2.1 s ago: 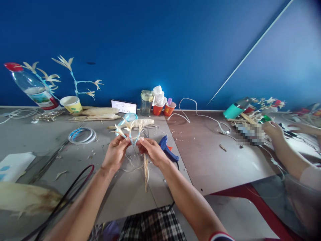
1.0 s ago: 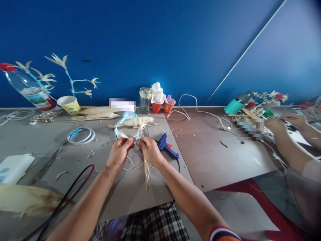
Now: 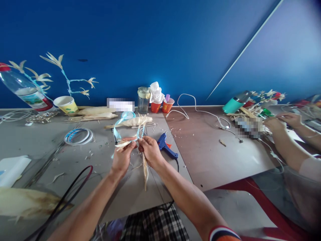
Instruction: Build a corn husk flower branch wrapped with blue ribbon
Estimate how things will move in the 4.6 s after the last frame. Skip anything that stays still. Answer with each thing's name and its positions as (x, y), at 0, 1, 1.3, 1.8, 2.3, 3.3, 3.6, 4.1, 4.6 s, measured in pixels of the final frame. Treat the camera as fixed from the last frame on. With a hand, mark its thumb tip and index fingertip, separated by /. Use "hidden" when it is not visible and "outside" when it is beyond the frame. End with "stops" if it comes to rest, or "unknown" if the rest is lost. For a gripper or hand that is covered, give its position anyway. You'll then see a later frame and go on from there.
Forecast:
corn husk flower branch wrapped in blue ribbon: (136, 138) (136, 136) (134, 136) (128, 135) (136, 136) (129, 137) (130, 138) (126, 136) (125, 135)
right hand: (138, 138)/(140, 143) (139, 137)/(139, 140) (136, 139)/(135, 143) (143, 133)/(142, 138) (140, 133)/(141, 136) (138, 138)/(139, 140) (139, 138)/(139, 139) (134, 141)/(132, 140) (125, 151)/(129, 152)

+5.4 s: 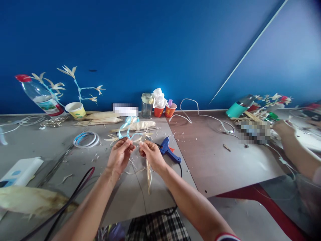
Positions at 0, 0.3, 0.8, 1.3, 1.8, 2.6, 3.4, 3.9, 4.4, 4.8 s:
corn husk flower branch wrapped in blue ribbon: (129, 137) (128, 137) (128, 137) (133, 137) (139, 136) (145, 132) (141, 134) (132, 136) stops
right hand: (140, 142)/(143, 153) (138, 149)/(135, 147) (135, 146)/(138, 155) (129, 155)/(131, 154) (135, 151)/(134, 150) (141, 142)/(139, 143) (139, 143)/(137, 144) (133, 150)/(132, 155) (141, 141)/(142, 143) (141, 141)/(144, 148)

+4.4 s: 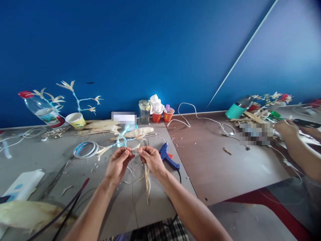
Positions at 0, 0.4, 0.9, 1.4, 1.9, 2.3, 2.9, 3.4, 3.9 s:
corn husk flower branch wrapped in blue ribbon: (125, 145) (127, 145) (131, 148) (127, 148) (119, 141) (122, 143) (117, 140) (113, 142) (112, 142)
left hand: (130, 151)/(129, 150) (132, 153)/(131, 153) (137, 157)/(135, 156) (133, 154)/(132, 158) (126, 148)/(125, 149) (128, 149)/(127, 147) (124, 149)/(123, 148) (120, 148)/(119, 146) (118, 148)/(118, 145)
right hand: (138, 150)/(139, 152) (137, 151)/(142, 158) (134, 156)/(140, 159) (135, 160)/(139, 157) (140, 149)/(140, 148) (136, 153)/(135, 153) (144, 145)/(143, 143) (143, 148)/(141, 149) (146, 150)/(142, 149)

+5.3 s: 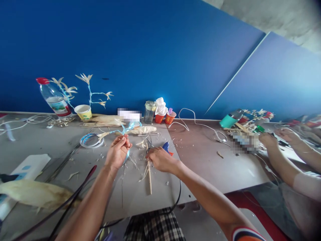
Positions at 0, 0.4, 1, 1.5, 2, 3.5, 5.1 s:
corn husk flower branch wrapped in blue ribbon: (122, 133) (122, 132) (113, 132) (102, 132) (110, 131) (118, 134) (117, 133)
large dried corn husk: (39, 194) (39, 194) (39, 194) (39, 194) (39, 194) (39, 194) (134, 127)
thin corn husk strip: (146, 171) (145, 167) (144, 168) (134, 169) stops
left hand: (126, 138)/(126, 137) (127, 138)/(127, 137) (120, 135)/(118, 135) (112, 134)/(108, 135) (116, 135)/(113, 135) (125, 137)/(124, 140) (122, 136)/(123, 136)
right hand: (150, 159)/(147, 160) (144, 152)/(139, 155) (139, 152)/(134, 154) (139, 151)/(133, 152) (137, 145)/(133, 150) (85, 156)/(75, 158) (134, 115)/(135, 112)

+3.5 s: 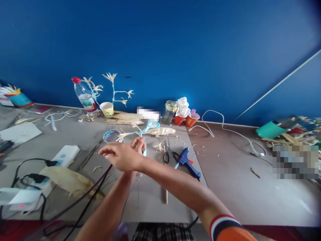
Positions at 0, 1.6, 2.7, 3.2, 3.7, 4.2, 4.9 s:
large dried corn husk: (71, 181) (155, 131) (166, 168) (166, 174) (166, 168) (167, 159) (181, 139)
left hand: (144, 138)/(143, 141) (141, 137)/(142, 136) (135, 138)/(134, 135) (156, 148)/(155, 144) (152, 143)/(150, 141) (147, 141)/(145, 139) (164, 151)/(159, 150)
right hand: (107, 155)/(99, 155) (157, 120)/(159, 115) (163, 154)/(164, 155) (158, 159)/(159, 156) (161, 155)/(161, 159) (170, 155)/(163, 147) (167, 147)/(165, 149)

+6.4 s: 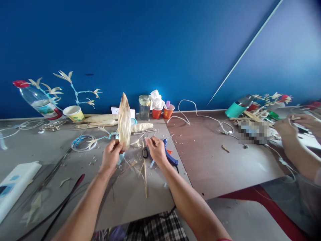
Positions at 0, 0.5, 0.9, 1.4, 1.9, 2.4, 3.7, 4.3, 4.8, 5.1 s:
large dried corn husk: (124, 123) (125, 122) (124, 122) (124, 121) (123, 122) (123, 123) (123, 122) (125, 124) (123, 122) (118, 123)
blue hot glue gun: (168, 154) (168, 154) (168, 154) (163, 153) (167, 147) (166, 139) stops
black-handled scissors: (145, 150) (145, 150) (145, 150) (145, 150) (145, 150) (145, 150) (145, 152) (147, 157) (135, 148) (135, 148)
right hand: (146, 138)/(150, 147) (157, 138)/(153, 136) (147, 143)/(140, 141) (165, 156)/(169, 150) (174, 154)/(170, 146) (173, 144)/(169, 138) (148, 154)/(151, 149) (153, 160)/(152, 155) (139, 150)/(138, 142) (136, 154)/(136, 146)

